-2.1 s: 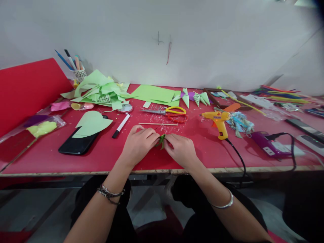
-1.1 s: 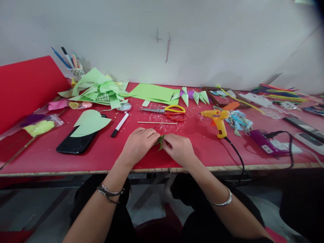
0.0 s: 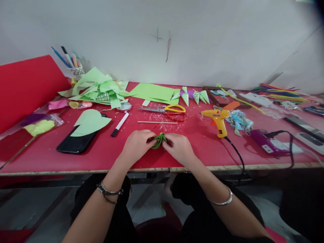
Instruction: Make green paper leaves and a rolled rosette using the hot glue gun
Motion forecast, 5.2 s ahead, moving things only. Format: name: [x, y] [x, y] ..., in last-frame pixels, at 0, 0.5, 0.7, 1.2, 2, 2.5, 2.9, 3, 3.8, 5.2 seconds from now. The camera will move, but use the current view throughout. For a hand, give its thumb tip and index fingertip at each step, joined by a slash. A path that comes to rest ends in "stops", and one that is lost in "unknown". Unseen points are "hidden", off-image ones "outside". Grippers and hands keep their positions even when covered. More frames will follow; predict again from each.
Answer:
left hand: [157, 139]/[154, 142] [156, 140]/[152, 146] [156, 140]/[153, 145] [157, 139]/[153, 142] [163, 139]/[161, 129] [162, 138]/[160, 131] [158, 137]/[159, 131] [158, 137]/[160, 131] [147, 127]/[148, 134] [156, 133]/[151, 140]
right hand: [164, 142]/[165, 145] [164, 142]/[166, 147] [164, 142]/[165, 147] [166, 139]/[163, 139] [164, 145]/[162, 130] [160, 148]/[159, 133] [164, 145]/[161, 134] [168, 142]/[166, 132] [153, 148]/[158, 131] [159, 147]/[159, 132]

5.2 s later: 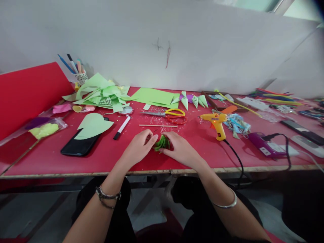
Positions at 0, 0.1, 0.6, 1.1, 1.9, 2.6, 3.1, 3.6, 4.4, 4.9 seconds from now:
left hand: [157, 136]/[153, 142] [159, 138]/[154, 142] [154, 144]/[155, 142] [153, 141]/[156, 138] [156, 144]/[161, 136] [155, 145]/[161, 132] [156, 145]/[162, 132] [156, 145]/[162, 133] [158, 145]/[160, 139] [159, 142]/[164, 131]
right hand: [160, 149]/[161, 135] [161, 149]/[161, 137] [162, 148]/[161, 141] [162, 147]/[161, 142] [162, 147]/[159, 141] [165, 147]/[159, 140] [167, 145]/[160, 138] [168, 145]/[162, 143] [170, 141]/[166, 139] [169, 140]/[164, 138]

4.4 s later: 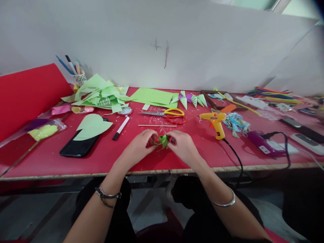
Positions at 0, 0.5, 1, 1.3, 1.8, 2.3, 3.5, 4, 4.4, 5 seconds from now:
rolled green paper rosette: [163, 141] [162, 140] [163, 138] [163, 138] [163, 138] [166, 136] stops
left hand: [157, 145]/[159, 139] [158, 142]/[162, 131] [158, 141]/[161, 128] [159, 141]/[162, 129] [158, 141]/[161, 129] [161, 141]/[160, 135] [162, 140]/[162, 134] [163, 140]/[162, 136] [158, 138]/[162, 134] [159, 135]/[160, 136]

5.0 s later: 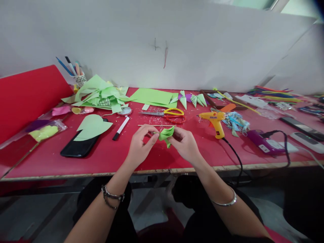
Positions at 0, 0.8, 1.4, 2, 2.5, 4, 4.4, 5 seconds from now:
left hand: [158, 134]/[159, 135] [165, 139]/[164, 133] [164, 139]/[164, 134] [169, 144]/[167, 138] [163, 140]/[164, 135] stops
right hand: [167, 137]/[163, 135] [170, 136]/[167, 134] [170, 135]/[165, 133] [171, 135]/[167, 134] [169, 138]/[166, 137] [170, 137]/[166, 137] [170, 138]/[166, 136] [170, 144]/[167, 132]

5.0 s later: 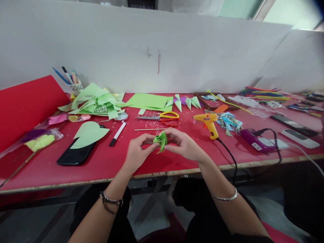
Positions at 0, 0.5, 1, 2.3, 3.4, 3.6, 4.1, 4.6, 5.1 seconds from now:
right hand: [165, 147]/[161, 136] [163, 146]/[159, 136] [164, 148]/[159, 136] [163, 146]/[157, 134] [163, 145]/[159, 129] [164, 146]/[161, 126] [163, 142]/[161, 128] [163, 141]/[162, 129] [164, 147]/[162, 125]

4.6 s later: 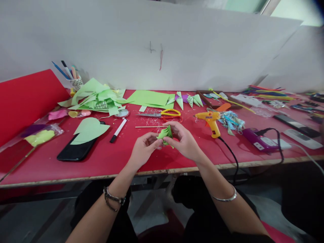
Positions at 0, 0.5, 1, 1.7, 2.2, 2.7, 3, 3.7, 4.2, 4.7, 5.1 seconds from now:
rolled green paper rosette: [165, 134] [163, 133] [165, 133] [163, 133] [163, 133] [164, 133] [167, 136] [171, 145] [172, 151] [171, 149] [169, 144]
left hand: [164, 140]/[161, 138] [160, 137]/[159, 136] [161, 138]/[159, 136] [162, 138]/[160, 137] [161, 139]/[160, 137] [162, 139]/[160, 137] [165, 143]/[163, 141] [167, 152]/[168, 148] [165, 157]/[167, 154] [163, 144]/[169, 145] [162, 139]/[165, 141]
right hand: [165, 138]/[163, 126] [166, 144]/[164, 122] [164, 141]/[162, 128] [164, 146]/[162, 128] [165, 143]/[161, 131] [164, 142]/[161, 134] [165, 147]/[161, 133] [166, 160]/[159, 143] [165, 168]/[161, 154] [162, 155]/[163, 147] [159, 152]/[161, 143]

